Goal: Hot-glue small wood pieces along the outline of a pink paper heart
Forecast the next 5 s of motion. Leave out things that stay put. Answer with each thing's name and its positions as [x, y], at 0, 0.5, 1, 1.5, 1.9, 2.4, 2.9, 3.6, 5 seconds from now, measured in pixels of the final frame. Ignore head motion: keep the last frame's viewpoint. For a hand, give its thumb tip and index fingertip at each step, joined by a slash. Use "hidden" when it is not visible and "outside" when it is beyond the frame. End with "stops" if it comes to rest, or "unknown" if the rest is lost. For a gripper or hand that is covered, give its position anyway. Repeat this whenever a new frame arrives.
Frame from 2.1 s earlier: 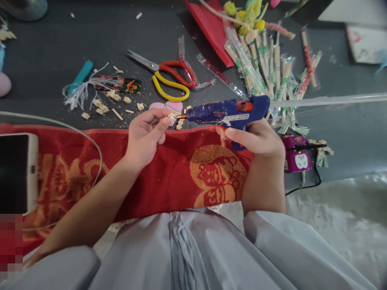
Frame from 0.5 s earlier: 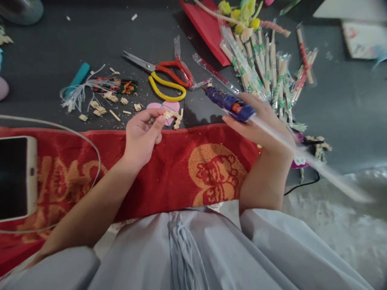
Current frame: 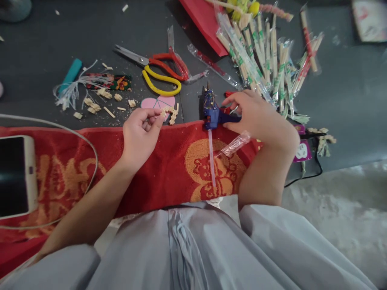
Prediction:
small wood piece: [164, 115] [167, 124] [165, 122] [165, 122] [164, 122] [164, 122] [165, 121] [165, 125] [166, 125]
curved chain of glued wood pieces: [172, 113] [167, 112] [165, 109] [166, 107] [165, 107] [165, 107] [165, 106] [165, 109] [162, 106]
left hand: [164, 116]/[162, 114] [165, 127]/[167, 125] [165, 125]/[166, 123] [164, 123]/[167, 122] [163, 123]/[166, 122] [164, 123]/[166, 123] [165, 124]/[165, 121] [163, 128]/[164, 127] [163, 127]/[164, 126]
right hand: [227, 123]/[223, 107] [183, 116]/[172, 112] [175, 114]/[168, 119] [172, 114]/[164, 116] [172, 115]/[163, 114] [171, 115]/[163, 115] [172, 113]/[165, 115] [171, 114]/[166, 119] [169, 122]/[165, 106]

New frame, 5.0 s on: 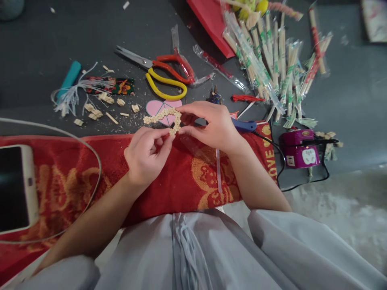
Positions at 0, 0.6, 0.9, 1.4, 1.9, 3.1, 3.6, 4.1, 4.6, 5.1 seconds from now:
left hand: [170, 135]/[170, 133] [170, 136]/[171, 134] [172, 136]/[171, 135] [155, 135]/[157, 130] [167, 136]/[167, 128] [167, 135]/[168, 134] stops
right hand: [176, 130]/[171, 112] [178, 130]/[173, 117] [183, 128]/[174, 121] [183, 130]/[174, 127] [179, 123]/[170, 124] [181, 121]/[169, 119] [182, 120]/[173, 128] [181, 120]/[176, 132] [184, 119]/[179, 128] [187, 138]/[191, 148]

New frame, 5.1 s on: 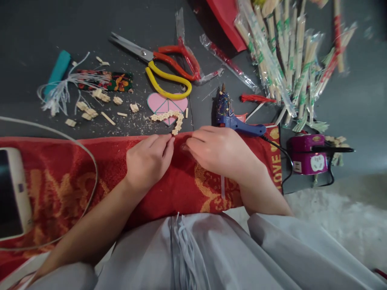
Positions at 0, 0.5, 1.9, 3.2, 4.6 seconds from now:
right hand: [190, 142]/[194, 152] [188, 153]/[196, 159] [192, 129]/[182, 117] [192, 135]/[181, 125] [194, 128]/[188, 126]

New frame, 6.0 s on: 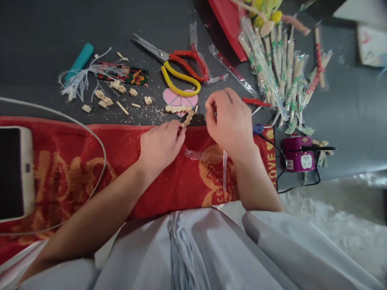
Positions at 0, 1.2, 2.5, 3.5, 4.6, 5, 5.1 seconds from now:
curved chain of glued wood pieces: [184, 110] [183, 110] [184, 108] [193, 105] [209, 150] [209, 146] [211, 146]
left hand: [180, 129]/[175, 130] [178, 129]/[176, 130] [185, 120]/[176, 120] [179, 134]/[182, 124] [191, 140]/[190, 136] [185, 136]/[191, 134] [182, 132]/[192, 130]
right hand: [213, 106]/[205, 108] [198, 123]/[191, 114] [187, 114]/[188, 104] [196, 129]/[190, 125] [202, 141]/[193, 136] [199, 138]/[194, 131] [200, 138]/[195, 131]

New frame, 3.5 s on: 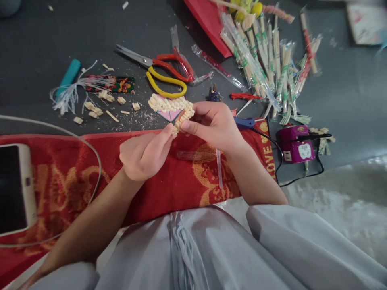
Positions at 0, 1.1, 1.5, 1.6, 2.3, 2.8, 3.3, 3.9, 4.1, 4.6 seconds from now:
curved chain of glued wood pieces: [177, 107] [192, 150] [192, 146] [193, 146] [189, 140] [179, 115] [187, 87] [180, 95] [181, 96] [171, 108]
left hand: [167, 137]/[169, 127] [175, 142]/[176, 137] [169, 138]/[177, 135] [165, 135]/[177, 132] [174, 131]/[172, 133] [172, 120]/[163, 130] [158, 112]/[152, 125] [157, 122]/[148, 136] [145, 111]/[141, 108] [140, 116]/[134, 99]
right hand: [177, 130]/[177, 127] [184, 142]/[174, 138] [182, 139]/[174, 133] [183, 138]/[175, 133] [181, 132]/[175, 130] [173, 129]/[174, 122] [182, 107]/[185, 110] [177, 110]/[187, 113] [179, 111]/[187, 115] [176, 119]/[179, 125]

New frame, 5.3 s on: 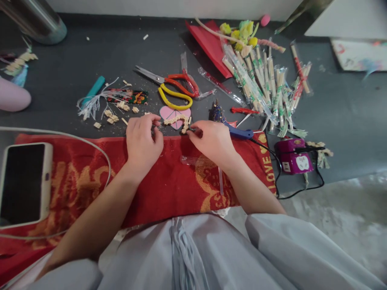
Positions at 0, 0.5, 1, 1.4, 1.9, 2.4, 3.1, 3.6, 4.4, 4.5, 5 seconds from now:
left hand: [156, 131]/[161, 121] [158, 132]/[163, 121] [160, 132]/[164, 121] [160, 131]/[164, 121] [168, 137]/[177, 133] [174, 148]/[172, 158] [184, 155]/[180, 160] [160, 137]/[163, 128] [133, 114]/[136, 113] [134, 112]/[135, 109] [196, 137]/[180, 135]
right hand: [190, 132]/[189, 132] [188, 137]/[186, 137] [189, 136]/[186, 136] [189, 136]/[186, 134] [190, 136]/[186, 134] [188, 137]/[187, 140] [194, 143]/[190, 148] [197, 134]/[198, 135] [193, 136]/[191, 133] [194, 135]/[192, 133] [185, 139]/[180, 129]

